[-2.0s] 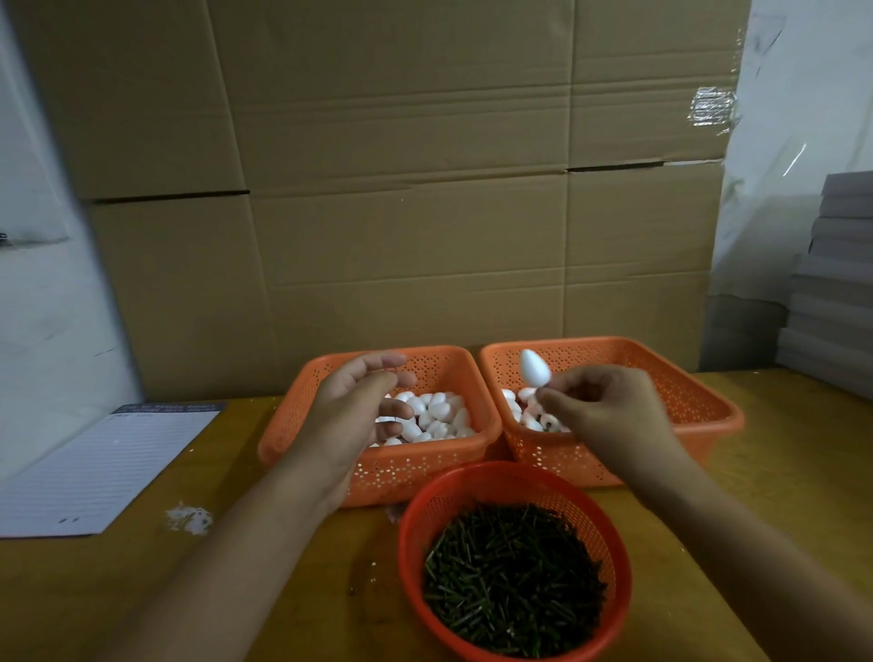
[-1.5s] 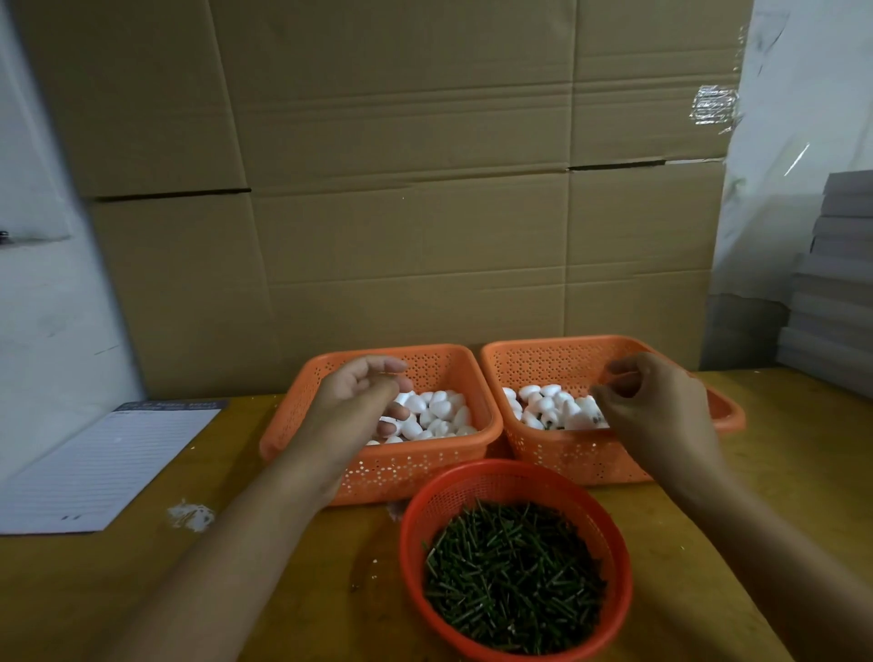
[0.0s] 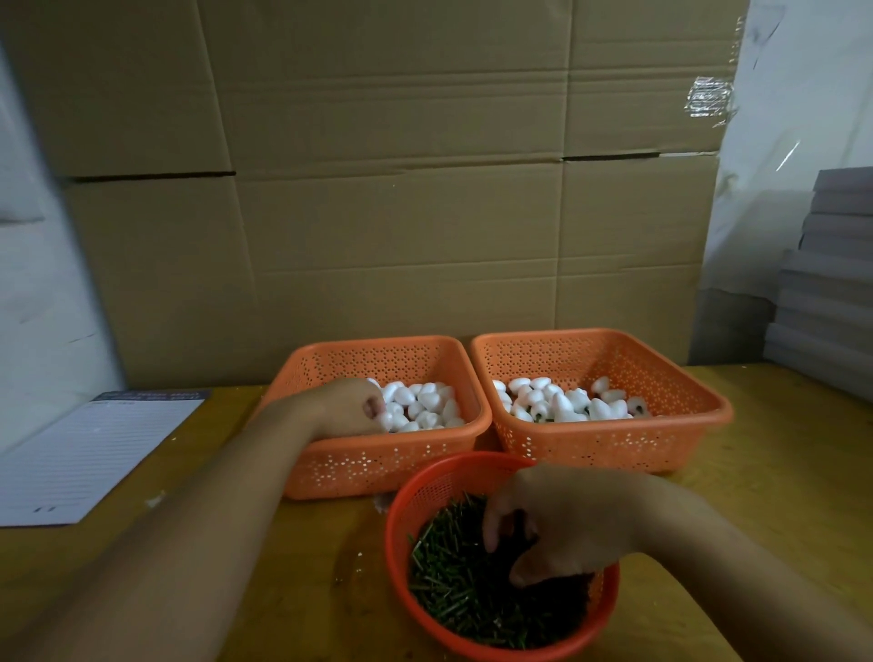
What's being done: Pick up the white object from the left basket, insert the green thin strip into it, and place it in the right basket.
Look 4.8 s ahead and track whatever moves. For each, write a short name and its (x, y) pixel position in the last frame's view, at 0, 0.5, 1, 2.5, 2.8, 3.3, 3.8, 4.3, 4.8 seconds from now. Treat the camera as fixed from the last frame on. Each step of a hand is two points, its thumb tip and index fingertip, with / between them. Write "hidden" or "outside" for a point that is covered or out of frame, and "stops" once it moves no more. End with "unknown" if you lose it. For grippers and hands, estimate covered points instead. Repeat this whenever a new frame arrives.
white foam bud: hidden (410, 366) (441, 381) (442, 378) (457, 386) (460, 393) (464, 395) (467, 378) (467, 381)
thin green stem: hidden hidden hidden (483, 406) (488, 390) (490, 387) hidden hidden hidden
left hand: (387, 425)/(386, 430) (409, 386)/(419, 357) (447, 389)/(455, 388) (441, 381)/(450, 365) (453, 396)/(459, 372) (461, 401)/(467, 375) (465, 400)/(473, 378) (457, 378)/(459, 360) (468, 393)/(474, 371)
right hand: (500, 572)/(475, 541) (497, 549)/(484, 538) (495, 549)/(481, 536) (494, 413)/(482, 411) (503, 389)/(501, 394) (498, 382)/(504, 394) (490, 385)/(489, 408) (462, 415)/(459, 429) (455, 410)/(457, 436)

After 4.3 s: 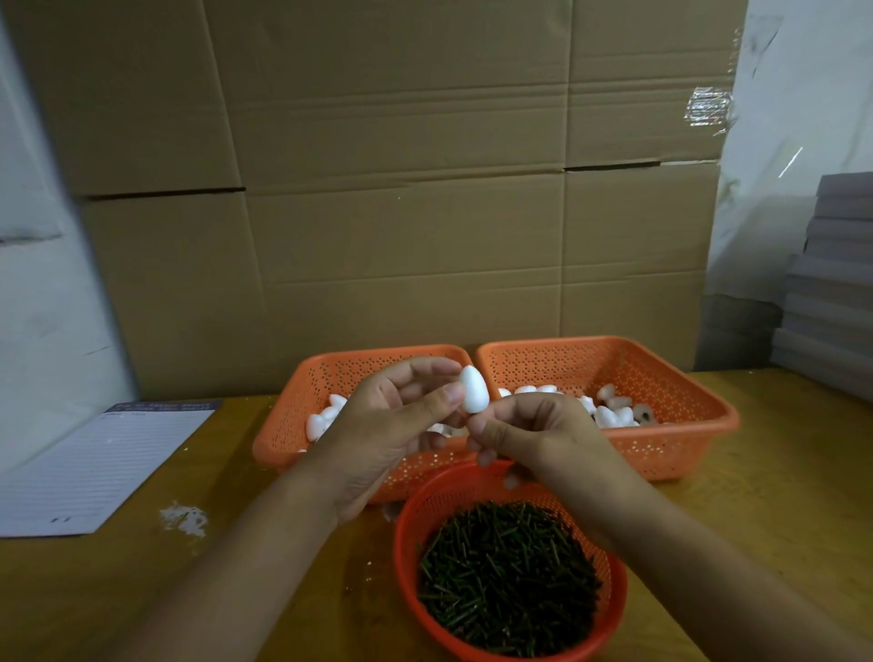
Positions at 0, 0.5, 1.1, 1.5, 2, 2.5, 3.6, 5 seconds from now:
white foam bud: (473, 389) (472, 392) (471, 393) (470, 396) (469, 390) (483, 373) (629, 408) (629, 408)
left hand: (463, 389)/(465, 371) (474, 403)/(480, 381) (465, 402)/(488, 383) (474, 417)/(478, 378) (479, 409)/(475, 375) (415, 360)/(434, 360) (356, 441)/(355, 435) (358, 432)/(360, 418)
right hand: (469, 425)/(466, 439) (462, 420)/(464, 446) (465, 425)/(457, 452) (470, 416)/(475, 437) (466, 410)/(469, 441) (479, 401)/(477, 424) (488, 507)/(482, 501) (491, 536)/(477, 513)

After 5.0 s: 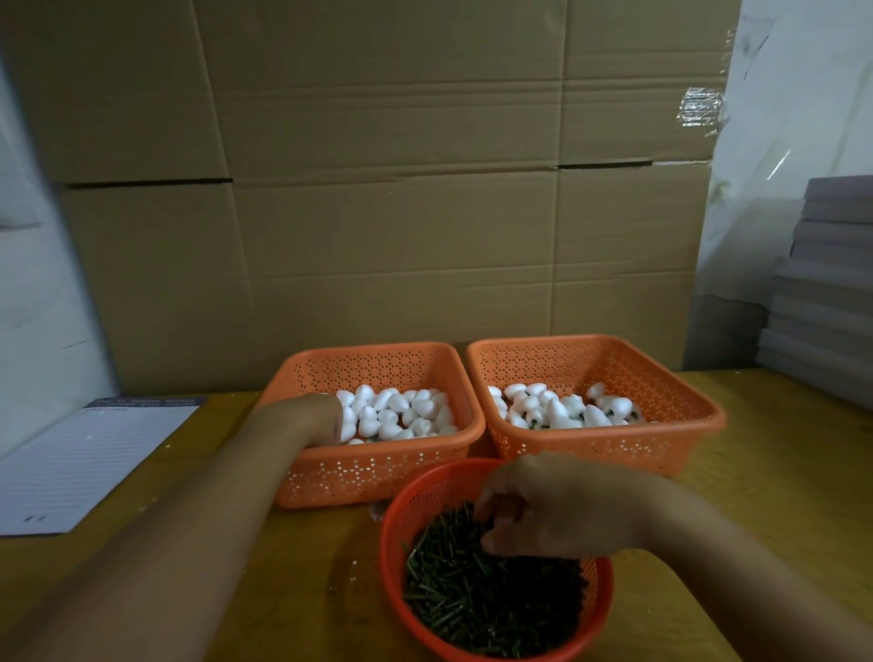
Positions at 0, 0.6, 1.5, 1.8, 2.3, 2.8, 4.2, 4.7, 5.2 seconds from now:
white foam bud: hidden (430, 389) (425, 364) (428, 378) (425, 363) (420, 364) (448, 388) (460, 402) (456, 403)
left hand: (345, 430)/(348, 415) (432, 406)/(442, 375) (433, 372)/(441, 367) (437, 399)/(435, 365) (421, 348)/(444, 369) (418, 348)/(435, 367) (449, 399)/(454, 376) (464, 411)/(472, 385) (468, 406)/(472, 392)
right hand: (478, 535)/(465, 512) (476, 533)/(467, 514) (476, 547)/(461, 517) (477, 548)/(462, 519) (482, 554)/(462, 526) (480, 508)/(459, 509) (504, 393)/(499, 401) (489, 405)/(482, 415) (488, 405)/(484, 420)

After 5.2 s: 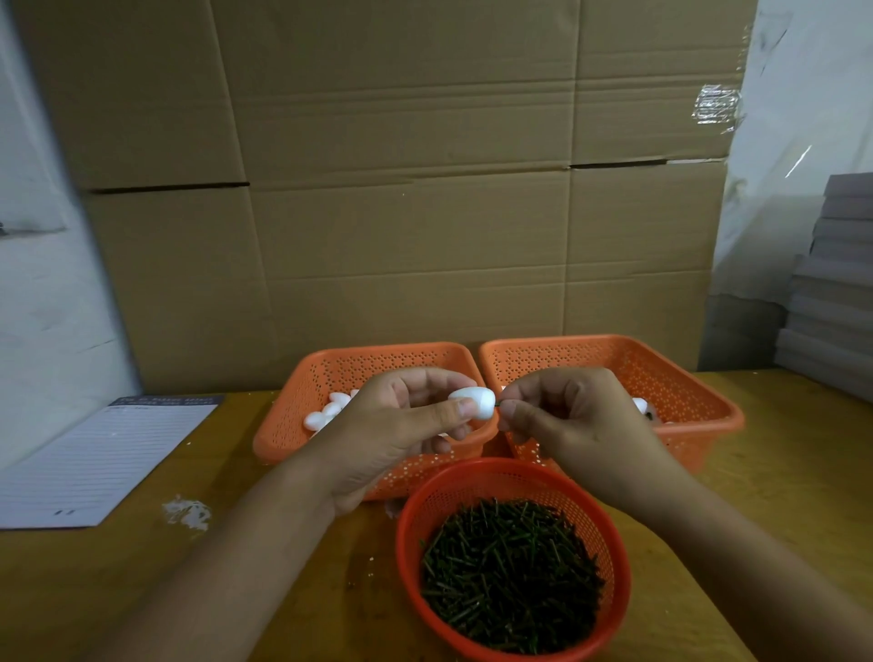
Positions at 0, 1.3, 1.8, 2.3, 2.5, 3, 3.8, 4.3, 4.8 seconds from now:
white foam bud: (472, 403) (475, 390) (479, 380) (475, 389) (481, 381) (479, 380) (477, 387) (517, 371) hidden
left hand: (484, 405)/(488, 392) (477, 401)/(486, 383) (474, 392)/(484, 366) (482, 412)/(478, 374) (491, 401)/(483, 365) (491, 394)/(483, 368) (474, 390)/(494, 379) (432, 368)/(445, 363) (375, 372)/(381, 357)
right hand: (504, 404)/(500, 419) (476, 419)/(468, 438) (478, 411)/(471, 429) (473, 411)/(467, 426) (478, 409)/(470, 422) (480, 407)/(469, 425) (479, 415)/(468, 428) (530, 391)/(528, 411) (611, 372)/(604, 353)

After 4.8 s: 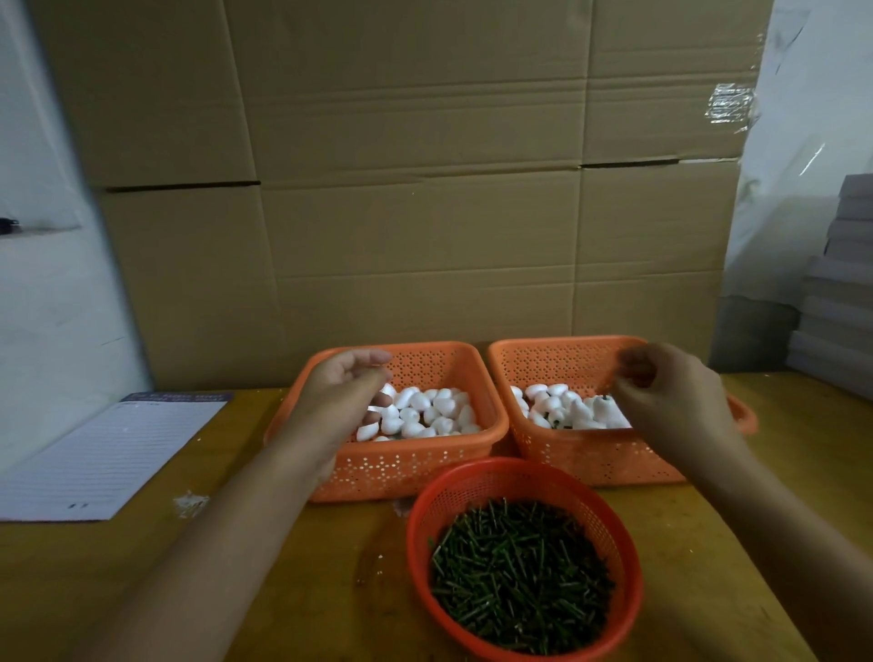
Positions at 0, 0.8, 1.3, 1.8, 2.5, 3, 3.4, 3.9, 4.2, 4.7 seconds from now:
left hand: (385, 371)/(391, 356) (356, 421)/(361, 413) (355, 438)/(346, 433) (368, 420)/(375, 425) (449, 405)/(468, 377) (462, 414)/(471, 383) (453, 404)/(460, 370) (453, 368)/(477, 366) (456, 375)/(474, 365) (458, 373)/(472, 368)
right hand: (622, 373)/(615, 354) (529, 559)/(507, 550) (517, 561)/(499, 544) (516, 559)/(496, 540) (510, 565)/(491, 539) (509, 563)/(490, 540) (509, 564)/(490, 540) (500, 557)/(479, 539) (499, 553)/(489, 549) (490, 463)/(482, 462)

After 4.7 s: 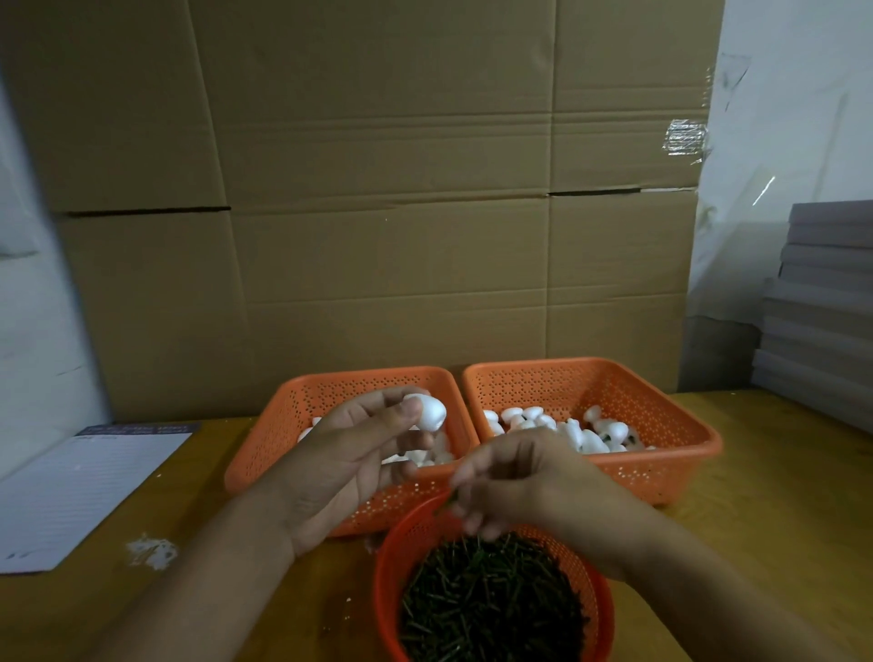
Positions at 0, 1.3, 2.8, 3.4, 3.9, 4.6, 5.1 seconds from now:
white foam bud: (424, 411) (441, 422) (437, 427) (438, 430) (453, 421) stops
thin green stem: (445, 504) (474, 419) (469, 421) (465, 431) (456, 448) stops
left hand: (423, 405)/(440, 399) (433, 423)/(436, 403) (448, 441)/(457, 410) (451, 441)/(457, 412) (461, 429)/(455, 406) (460, 435)/(460, 409) (447, 421)/(468, 411)
right hand: (458, 497)/(450, 497) (485, 417)/(476, 423) (480, 419)/(471, 427) (467, 430)/(460, 447) (446, 457)/(442, 471) (438, 460)/(447, 478) (453, 453)/(444, 479)

